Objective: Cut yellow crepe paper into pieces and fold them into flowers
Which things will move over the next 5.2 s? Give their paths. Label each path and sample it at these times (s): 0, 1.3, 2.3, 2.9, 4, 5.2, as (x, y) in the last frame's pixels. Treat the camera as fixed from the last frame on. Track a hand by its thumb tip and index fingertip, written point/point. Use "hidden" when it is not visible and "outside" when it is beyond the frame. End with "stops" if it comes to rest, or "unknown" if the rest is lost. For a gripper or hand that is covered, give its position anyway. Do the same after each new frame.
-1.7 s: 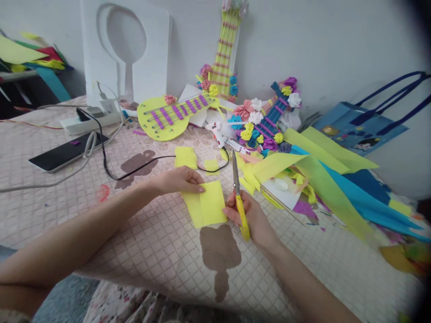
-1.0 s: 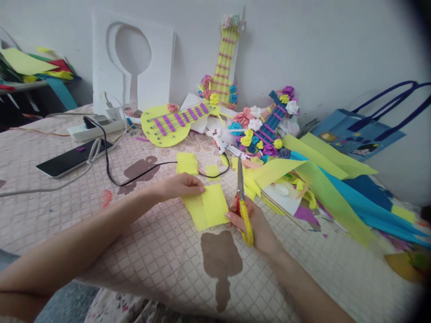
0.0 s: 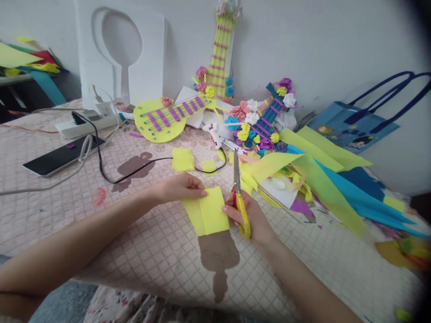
red and yellow handled scissors: (238, 195) (238, 195) (231, 221) (222, 227) (228, 225) (229, 225)
yellow crepe paper sheet: (207, 212) (204, 200) (192, 176) (192, 174) (192, 183) (187, 181)
left hand: (209, 195)/(201, 202) (206, 186)/(201, 190) (193, 164)/(193, 160) (189, 159)/(189, 158) (190, 178)/(190, 173) (185, 175)/(187, 170)
right hand: (223, 208)/(230, 203) (221, 210)/(231, 204) (252, 212)/(217, 237) (237, 215)/(211, 251) (244, 213)/(220, 251) (243, 215)/(225, 244)

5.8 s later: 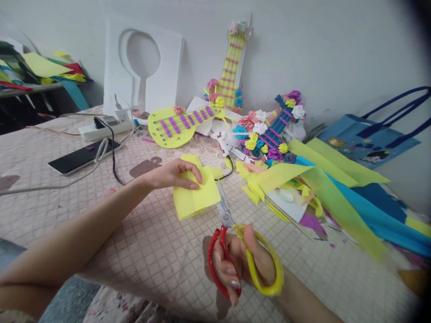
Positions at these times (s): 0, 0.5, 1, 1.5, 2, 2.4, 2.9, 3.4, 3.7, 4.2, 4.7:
yellow crepe paper sheet: (197, 192) (197, 194) (197, 194) (196, 192) (196, 194) (198, 196) (196, 195) (198, 202) (198, 202) (196, 201) (198, 205)
left hand: (197, 189)/(199, 185) (196, 190)/(199, 186) (195, 190)/(199, 186) (196, 188)/(200, 184) (197, 190)/(202, 185) (199, 194)/(204, 190) (197, 192)/(203, 188) (199, 200)/(205, 196) (199, 199)/(205, 196) (197, 198)/(206, 196) (201, 204)/(209, 203)
right hand: (248, 221)/(221, 259) (246, 220)/(222, 257) (248, 218)/(227, 259) (248, 217)/(235, 258) (249, 218)/(230, 261) (249, 218)/(234, 260) (249, 219)/(235, 262) (249, 219)/(234, 262) (247, 220)/(235, 263) (249, 220)/(240, 264) (248, 218)/(237, 261)

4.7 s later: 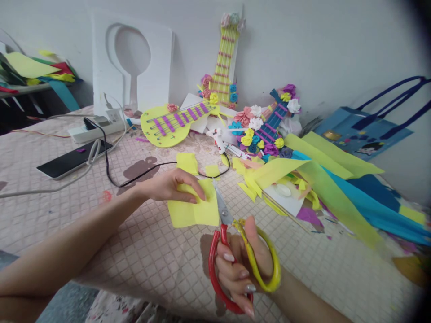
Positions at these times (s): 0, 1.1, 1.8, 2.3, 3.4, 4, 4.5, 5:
red and yellow handled scissors: (231, 233) (256, 202) (238, 190) (248, 183) (251, 180) (258, 184) (250, 190) (251, 188)
yellow crepe paper sheet: (193, 205) (197, 201) (197, 187) (206, 193) (206, 195) (207, 196) (200, 203) (199, 205)
small yellow crepe paper piece: hidden hidden (208, 165) (191, 157) (186, 160) stops
left hand: (196, 203)/(205, 202) (204, 190)/(211, 190) (198, 160)/(205, 155) (189, 149)/(194, 151) (206, 185)/(207, 178) (206, 185)/(204, 183) (201, 172)/(206, 180) (205, 187)/(202, 186)
right hand: (245, 215)/(233, 259) (234, 212)/(240, 211) (220, 195)/(225, 199) (228, 190)/(238, 192) (230, 188)/(239, 186) (233, 191)/(242, 187) (228, 196)/(236, 193) (229, 193)/(235, 191)

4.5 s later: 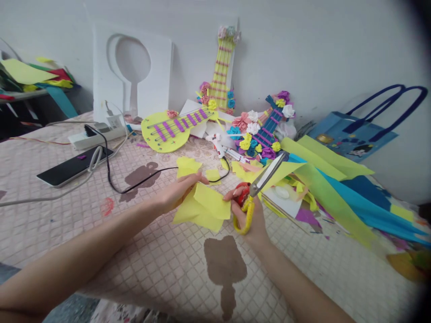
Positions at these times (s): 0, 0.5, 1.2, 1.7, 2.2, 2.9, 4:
red and yellow handled scissors: (251, 194) (252, 192) (247, 190) (240, 192) (238, 191) (249, 188) (247, 190)
yellow crepe paper sheet: (203, 207) (202, 209) (204, 212) (203, 222) (205, 223) (207, 209) (199, 206)
left hand: (204, 177)/(208, 185) (207, 192)/(205, 191) (209, 195)/(207, 193) (215, 202)/(209, 209) (214, 203)/(209, 208) (204, 180)/(204, 184) (205, 190)/(202, 193)
right hand: (231, 200)/(238, 196) (231, 197)/(237, 195) (227, 196)/(235, 198) (221, 200)/(230, 201) (219, 201)/(229, 199) (230, 194)/(238, 193) (232, 193)/(235, 199)

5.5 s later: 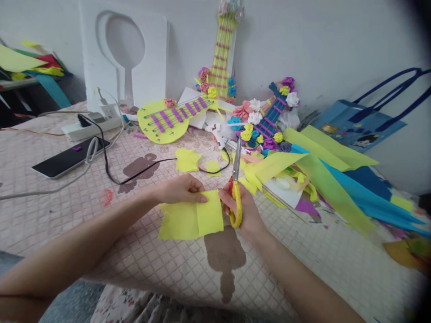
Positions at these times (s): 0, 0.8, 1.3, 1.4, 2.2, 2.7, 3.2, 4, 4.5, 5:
red and yellow handled scissors: (235, 185) (228, 189) (231, 188) (231, 188) (219, 215) (219, 216) stops
yellow crepe paper sheet: (193, 216) (189, 199) (190, 201) (189, 199) (178, 170) (178, 170) (181, 177) stops
left hand: (209, 201)/(196, 203) (201, 181)/(192, 184) (199, 185)/(198, 187) (198, 186)/(198, 186) (181, 156)/(180, 155) (180, 156)/(180, 154) (183, 165)/(184, 160) (183, 170)/(184, 165) stops
right hand: (218, 194)/(226, 192) (211, 202)/(222, 196) (213, 201)/(223, 196) (214, 200)/(223, 196) (233, 207)/(206, 235) (233, 207)/(211, 239) (236, 208)/(210, 237) (233, 209)/(211, 233) (233, 208)/(217, 233) (233, 209)/(215, 235)

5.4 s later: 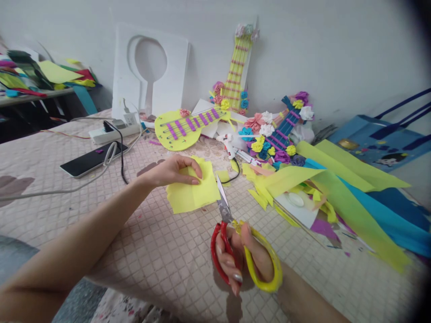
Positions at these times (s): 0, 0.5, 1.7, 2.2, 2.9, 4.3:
yellow crepe paper sheet: (193, 188) (193, 187) (194, 190) (194, 191) (194, 194) (195, 198)
left hand: (197, 183)/(198, 178) (196, 182)/(197, 177) (198, 187)/(201, 181) (199, 188)/(202, 183) (203, 192)/(205, 188) (202, 195)/(205, 191)

